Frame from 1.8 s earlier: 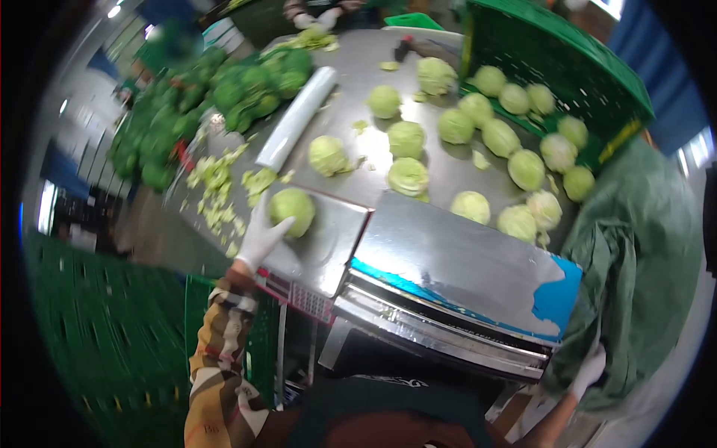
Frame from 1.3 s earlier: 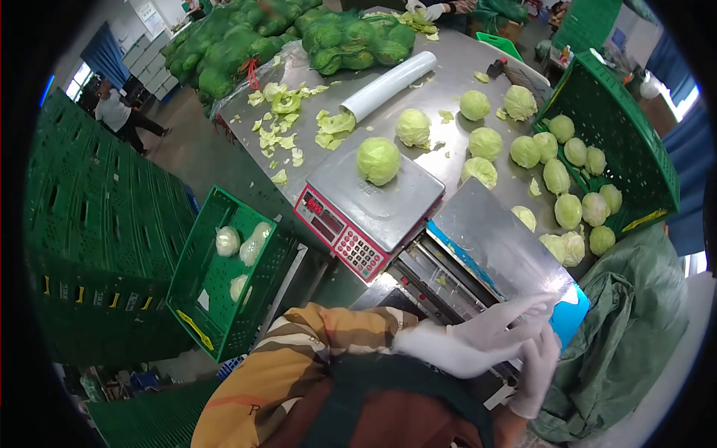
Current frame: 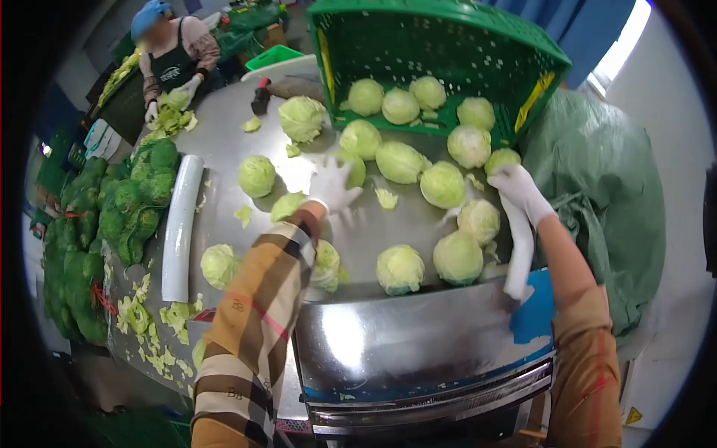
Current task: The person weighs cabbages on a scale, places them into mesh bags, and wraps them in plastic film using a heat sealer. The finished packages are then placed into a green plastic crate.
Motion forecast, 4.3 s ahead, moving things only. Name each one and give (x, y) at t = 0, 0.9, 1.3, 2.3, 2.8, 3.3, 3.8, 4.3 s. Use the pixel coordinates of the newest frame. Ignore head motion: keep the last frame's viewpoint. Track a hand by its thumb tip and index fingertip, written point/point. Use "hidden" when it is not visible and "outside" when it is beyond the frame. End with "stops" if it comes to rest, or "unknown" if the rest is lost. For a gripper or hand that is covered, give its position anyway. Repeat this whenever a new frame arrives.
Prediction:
smooth green cabbage: (201, 354) (201, 354) (201, 354) (191, 362) (231, 387) (237, 390) stops
pale green cabbage: (323, 265) (291, 255) (167, 381) (201, 398) (204, 392) stops
white foam mesh sleeve: (519, 244) (472, 309) (401, 323) (293, 444) outside outside outside outside
left hand: (355, 190)/(348, 162) (293, 278)/(287, 234) (148, 367)/(155, 358) (160, 414)/(160, 399) (216, 396)/(183, 380) outside/(173, 425) outside outside
right hand: (489, 182)/(492, 183) (384, 283)/(394, 246) (302, 309)/(300, 252) (182, 384)/(183, 336) (241, 410)/(219, 364) (154, 438)/(144, 419) outside outside

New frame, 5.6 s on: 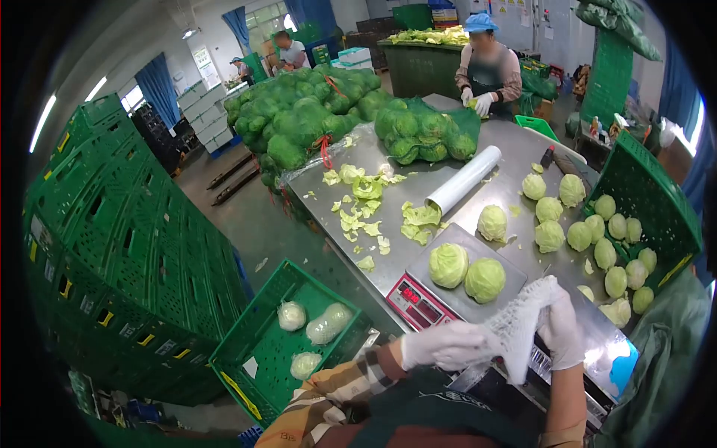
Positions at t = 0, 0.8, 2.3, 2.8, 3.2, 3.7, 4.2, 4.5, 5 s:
smooth green cabbage: (485, 280) (485, 280) (559, 438) outside (616, 416) (638, 373) (616, 357) (619, 355) (615, 360)
pale green cabbage: (448, 265) (448, 265) (515, 415) (555, 422) (601, 386) (617, 346) (598, 335) (604, 334) (596, 338)
white foam mesh sleeve: (515, 327) (475, 292) (537, 427) (566, 437) (605, 402) (625, 362) (604, 347) stops
left hand: (478, 324)/(488, 342) (430, 271)/(431, 277) (547, 390)/(550, 397) (580, 393)/(574, 382) (615, 359)/(611, 366) (622, 316)/(627, 327) (606, 315)/(604, 323) (608, 315)/(607, 321) (584, 304)/(579, 303)
right hand: (542, 285)/(535, 283) (528, 275)/(518, 290) (566, 393)/(574, 361) (594, 421)/(578, 411) (627, 363)/(616, 364) (664, 279)/(649, 282) (624, 297)/(622, 294) (618, 365)/(630, 336) (625, 365)/(630, 354)

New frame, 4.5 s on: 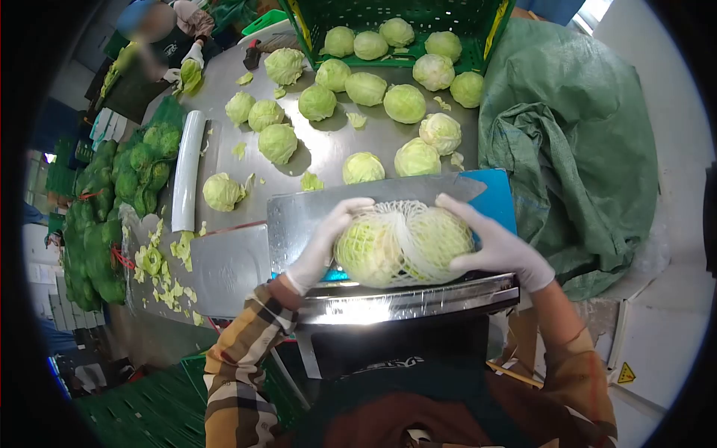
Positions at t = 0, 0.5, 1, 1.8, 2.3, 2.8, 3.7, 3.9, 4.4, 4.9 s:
smooth green cabbage: (437, 243) (434, 254) (434, 254) (434, 254) (434, 254) (434, 254) (443, 293) (441, 362) (429, 354) (407, 387)
pale green cabbage: (369, 249) (365, 257) (365, 257) (365, 257) (365, 257) (365, 257) (365, 303) (374, 372) (373, 364) (351, 394)
white foam mesh sleeve: (403, 242) (401, 247) (401, 247) (401, 247) (401, 247) (401, 247) (404, 300) (407, 368) (401, 359) (379, 392)
clear plastic film sheet: hidden hidden hidden (403, 314) (401, 309) (401, 343) (404, 301) (408, 359) (403, 356) (387, 388)
left hand: (356, 217)/(375, 211) (310, 232)/(315, 225) (362, 300)/(329, 237) (305, 309)/(297, 274) (311, 307)/(318, 294) (207, 308)/(233, 267) (338, 299)/(356, 283) (348, 346)/(382, 361) (348, 385)/(347, 373) (300, 387)/(311, 393)
right hand: (448, 256)/(443, 196) (469, 239)/(476, 206) (460, 292)/(481, 229) (502, 289)/(503, 256) (489, 295)/(485, 283) (603, 251)/(581, 225) (469, 294)/(459, 285) (465, 341)/(456, 355) (470, 374)/(471, 359) (478, 347)/(473, 347)

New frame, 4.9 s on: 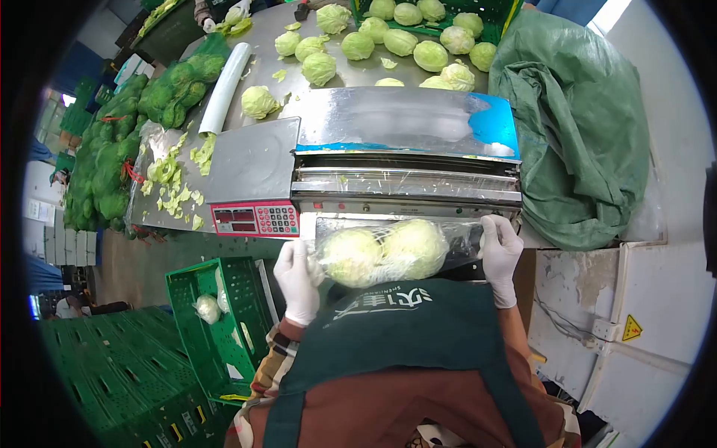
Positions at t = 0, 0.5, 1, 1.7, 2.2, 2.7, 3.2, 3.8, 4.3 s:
smooth green cabbage: (414, 249) (380, 256) (357, 295) (230, 371) hidden hidden hidden hidden hidden
pale green cabbage: (352, 256) (326, 265) (306, 316) (216, 367) hidden hidden hidden hidden hidden
large whitish cabbage: (457, 39) (457, 39) (457, 39) (457, 39) (457, 39) (457, 39) (464, 38) (367, 21) (225, 160)
white foam mesh sleeve: (383, 253) (353, 261) (330, 308) (222, 369) hidden hidden hidden hidden hidden
clear plastic film sheet: (392, 251) (353, 260) (332, 307) (222, 369) hidden hidden hidden hidden hidden
left hand: (298, 241)/(307, 253) (300, 239)/(304, 246) (286, 296)/(312, 272) (221, 366)/(220, 377) (211, 150)/(194, 147) (381, 42)/(375, 17) (467, 49)/(462, 21) (382, 28)/(359, 6) (239, 166)/(204, 163)
right hand: (487, 220)/(481, 222) (389, 221)/(388, 220) (302, 301)/(297, 289) (280, 250)/(282, 246) (332, 196)/(333, 193) (483, 79)/(475, 84) (554, 111)/(547, 114) (552, 168)/(560, 165) (576, 162)/(579, 163)

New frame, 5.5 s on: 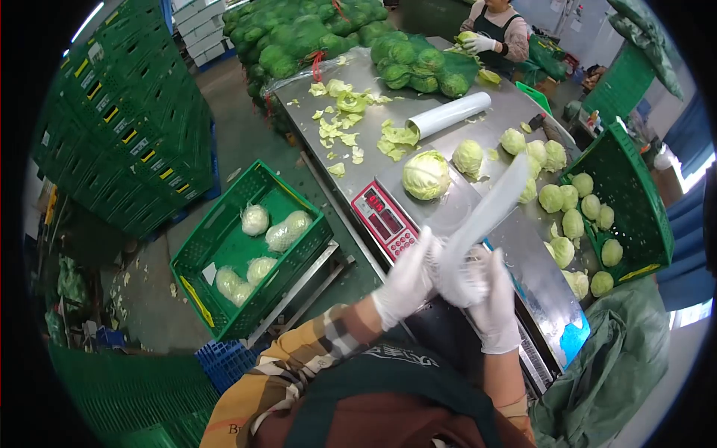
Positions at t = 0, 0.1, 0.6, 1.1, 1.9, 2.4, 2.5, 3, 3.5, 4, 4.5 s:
large whitish cabbage: (426, 176) (426, 176) (426, 176) (418, 170) (480, 263) (521, 291) (529, 283) (565, 285) (575, 283) (570, 298) (566, 293)
white foam mesh sleeve: (470, 241) (433, 276) (424, 208) (413, 183) (491, 255) (504, 284) (514, 272) (563, 276) (505, 440) hidden hidden
white foam mesh scraps: hidden hidden hidden hidden hidden hidden hidden hidden hidden (589, 355) (579, 396)
left hand: (427, 230)/(461, 241) (411, 221)/(435, 232) (385, 175)/(385, 185) (396, 156)/(420, 165) (500, 257)/(507, 248) (530, 280)/(540, 277) (540, 276)/(548, 273) (572, 284)/(577, 260) (575, 298)/(591, 267) (576, 314)/(587, 275) (587, 282)/(591, 260)
right hand: (485, 251)/(468, 247) (443, 284)/(431, 276) (470, 184)/(466, 195) (461, 153)/(439, 157) (568, 230)/(558, 231) (567, 286)/(558, 294) (572, 296)/(562, 299) (581, 300)/(580, 297) (549, 439)/(544, 438) (587, 369)/(584, 369) (569, 418)/(567, 418)

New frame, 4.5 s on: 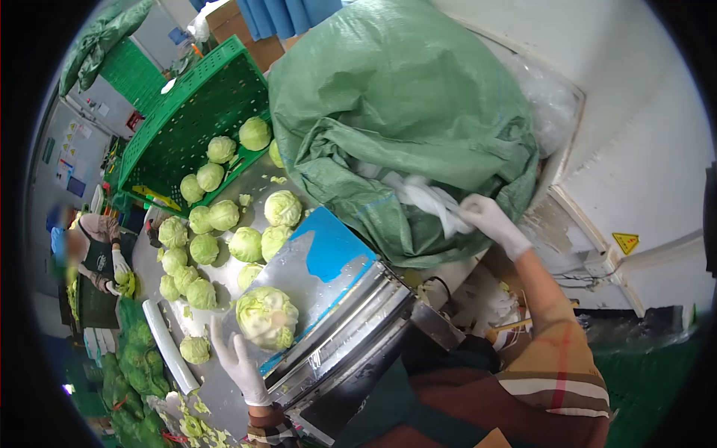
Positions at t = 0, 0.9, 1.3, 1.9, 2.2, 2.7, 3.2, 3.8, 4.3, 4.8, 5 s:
large whitish cabbage: (267, 318) (267, 318) (267, 318) (267, 318) (267, 318) (267, 318) (267, 318) (259, 323) (267, 354) (272, 339) (267, 335)
white foam mesh scraps: (428, 199) (546, 297) hidden hidden hidden hidden hidden hidden hidden hidden hidden
white foam mesh sleeve: hidden hidden hidden (419, 180) (410, 325) (358, 429) (323, 410) (257, 332) (282, 399) (261, 342) (255, 334)
left hand: (235, 335)/(214, 318) (355, 347)/(342, 316) (303, 367)/(279, 340) (226, 382)/(220, 363) (287, 349)/(286, 328) (284, 392)/(295, 364) (294, 412)/(282, 383) (217, 334)/(240, 311) (232, 363)/(250, 337) (233, 360)/(247, 336) (244, 353)/(243, 334)
right hand: (461, 213)/(461, 211) (562, 297)/(557, 291) (433, 212)/(431, 204) (447, 171)/(443, 169) (461, 249)/(441, 244) (323, 373)/(311, 366) (333, 389)/(337, 387) (255, 299)/(245, 301) (288, 408)/(289, 406) (269, 301)/(261, 290) (256, 322)/(251, 296)

